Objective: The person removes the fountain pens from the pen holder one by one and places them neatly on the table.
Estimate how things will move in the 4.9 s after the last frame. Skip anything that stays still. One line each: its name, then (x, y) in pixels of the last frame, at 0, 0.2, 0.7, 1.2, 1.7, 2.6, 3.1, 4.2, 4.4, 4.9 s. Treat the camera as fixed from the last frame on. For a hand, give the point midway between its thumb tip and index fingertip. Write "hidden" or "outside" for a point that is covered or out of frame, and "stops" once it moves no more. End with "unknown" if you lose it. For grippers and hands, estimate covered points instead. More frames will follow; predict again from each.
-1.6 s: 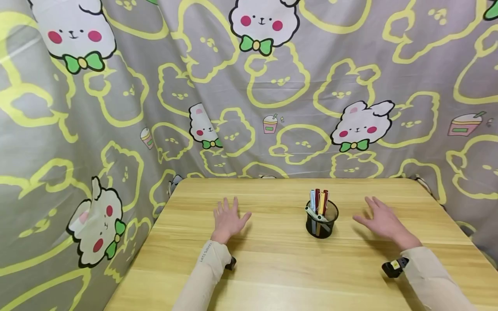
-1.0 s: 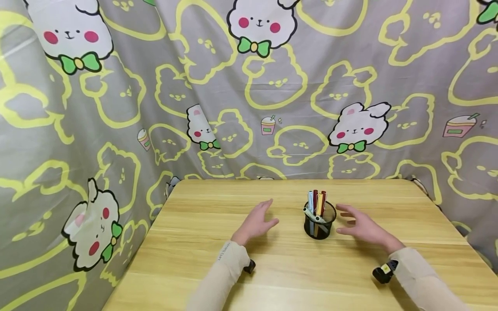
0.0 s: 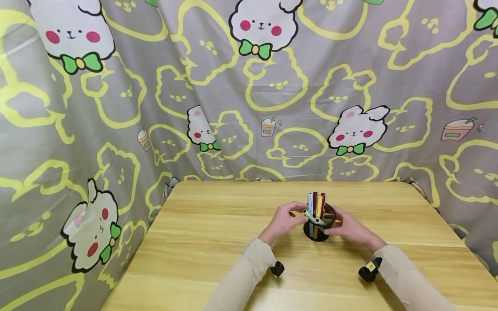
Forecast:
pale green fountain pen: (313, 220) (313, 219) (312, 220) (312, 217) (307, 211) (287, 198) (278, 210) (280, 223) stops
left hand: (310, 214) (311, 214) (312, 215) (309, 208) (302, 199) (280, 183) (273, 192) (278, 204) stops

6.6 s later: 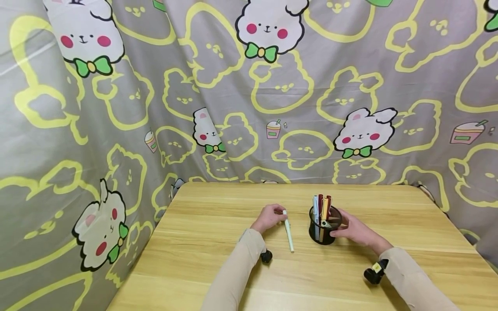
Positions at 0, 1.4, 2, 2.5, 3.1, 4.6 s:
left hand: (288, 216) (291, 220) (290, 219) (292, 213) (314, 220) (324, 223)

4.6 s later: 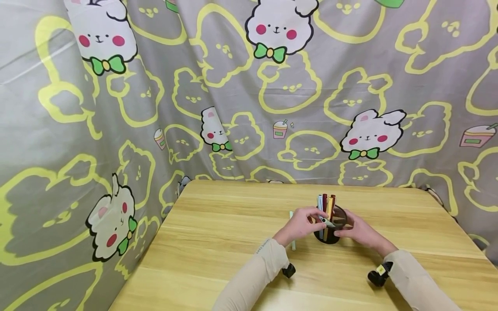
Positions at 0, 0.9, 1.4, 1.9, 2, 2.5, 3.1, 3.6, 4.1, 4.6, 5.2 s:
pale green fountain pen: (330, 225) (327, 222) (324, 217) (319, 207) (316, 205) (302, 198) (280, 205) (277, 216) (278, 220) (278, 222) (280, 227)
left hand: (330, 223) (325, 216) (320, 207) (311, 193) (309, 191) (292, 181) (276, 186) (276, 195) (278, 199) (279, 203) (281, 209)

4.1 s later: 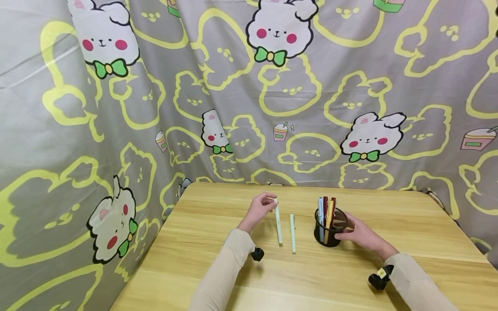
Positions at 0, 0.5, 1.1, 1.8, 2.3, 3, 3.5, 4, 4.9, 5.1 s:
pale green fountain pen: (278, 222) (279, 225) (281, 229) (282, 231) (283, 232) (284, 232) (284, 233) (284, 233) stops
left hand: (278, 201) (279, 205) (281, 211) (283, 215) (284, 216) (286, 217) (287, 218) (286, 218) (299, 205) (309, 204)

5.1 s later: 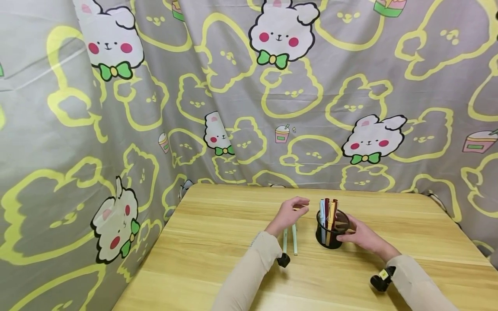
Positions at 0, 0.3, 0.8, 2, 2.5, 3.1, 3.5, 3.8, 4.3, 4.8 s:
light blue fountain pen: (323, 221) (323, 221) (323, 221) (323, 223) (322, 223) (323, 222) (324, 218) (323, 214) (315, 198) (285, 201)
left hand: (311, 205) (317, 203) (322, 203) (324, 207) (324, 209) (325, 206) (325, 200) (324, 197) (311, 181) (283, 182)

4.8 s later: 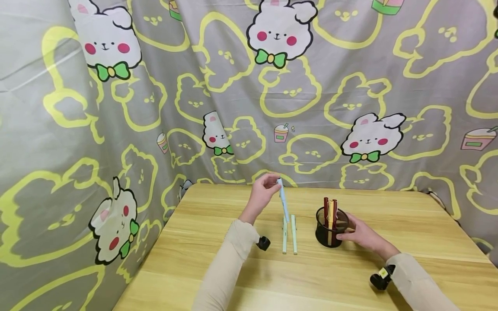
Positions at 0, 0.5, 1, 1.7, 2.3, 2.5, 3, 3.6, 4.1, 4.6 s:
light blue fountain pen: (284, 200) (271, 217) (271, 223) (274, 227) (276, 230) stops
left hand: (282, 182) (272, 197) (271, 204) (276, 210) (279, 214) stops

